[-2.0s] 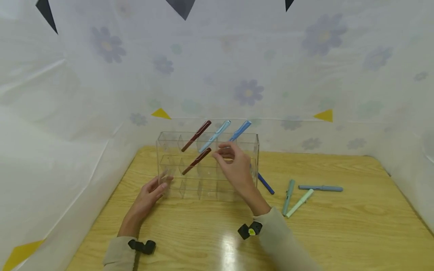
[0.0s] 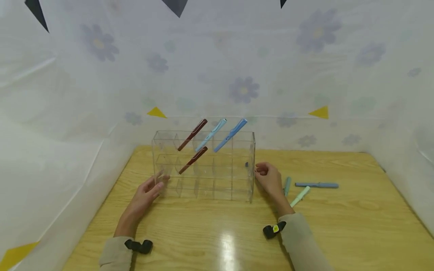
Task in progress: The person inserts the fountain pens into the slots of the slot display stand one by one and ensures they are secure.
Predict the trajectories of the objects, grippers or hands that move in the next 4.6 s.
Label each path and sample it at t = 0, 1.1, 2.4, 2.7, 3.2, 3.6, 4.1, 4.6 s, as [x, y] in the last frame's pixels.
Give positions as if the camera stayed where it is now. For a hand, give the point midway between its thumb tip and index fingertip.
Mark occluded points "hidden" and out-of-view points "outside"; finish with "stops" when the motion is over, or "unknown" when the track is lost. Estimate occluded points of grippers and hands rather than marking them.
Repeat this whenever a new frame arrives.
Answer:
navy blue fountain pen: [256, 175] [264, 171] [265, 153] [252, 153] [230, 150] [219, 153] [211, 160] [212, 160]
right hand: [257, 169] [264, 162] [278, 139] [267, 142] [246, 139] [234, 143] [223, 148] [223, 149]

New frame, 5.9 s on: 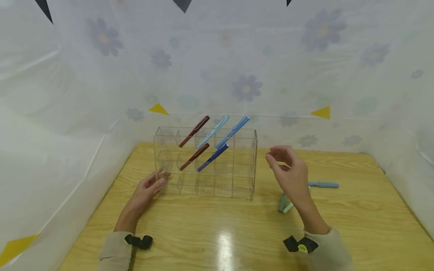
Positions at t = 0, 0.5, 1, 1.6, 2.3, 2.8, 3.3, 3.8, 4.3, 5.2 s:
grey-blue fountain pen: [317, 184] [317, 184] [317, 184] [317, 184] [316, 183] [318, 178] [320, 171] [323, 167] [314, 167] [284, 151]
right hand: [270, 154] [299, 159] [324, 163] [335, 172] [328, 184] [329, 184] [333, 175] [338, 165] [332, 158] [303, 139]

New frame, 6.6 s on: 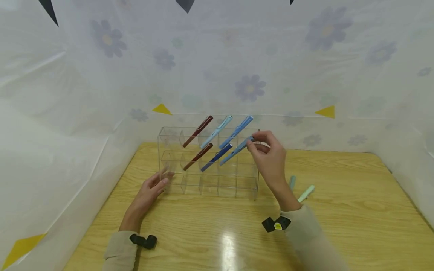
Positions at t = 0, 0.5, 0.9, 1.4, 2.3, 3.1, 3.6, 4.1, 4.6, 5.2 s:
pale mint fountain pen: [301, 199] [301, 199] [301, 199] [301, 199] [301, 199] [301, 199] [301, 199] [303, 199] [311, 201] [314, 191]
right hand: [251, 140] [245, 145] [247, 146] [249, 147] [269, 151] [304, 172] [311, 184] [304, 186] [309, 186] [316, 173]

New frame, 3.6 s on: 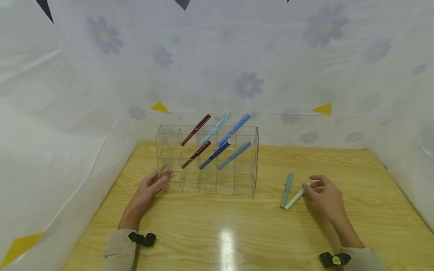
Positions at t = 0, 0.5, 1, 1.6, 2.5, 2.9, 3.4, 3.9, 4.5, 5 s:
pale mint fountain pen: [298, 196] [300, 196] [307, 198] [310, 188] [293, 175] [277, 167] [256, 159] [231, 156] [211, 161] [200, 170]
right hand: [308, 181] [301, 184] [306, 183] [313, 170] [301, 157] [287, 151] [269, 145] [247, 144] [226, 151] [213, 162]

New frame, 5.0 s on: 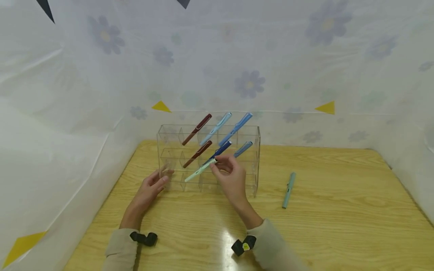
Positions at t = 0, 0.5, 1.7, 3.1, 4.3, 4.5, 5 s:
right hand: [214, 162] [210, 168] [212, 168] [281, 158] [292, 173] [292, 175] [295, 174]

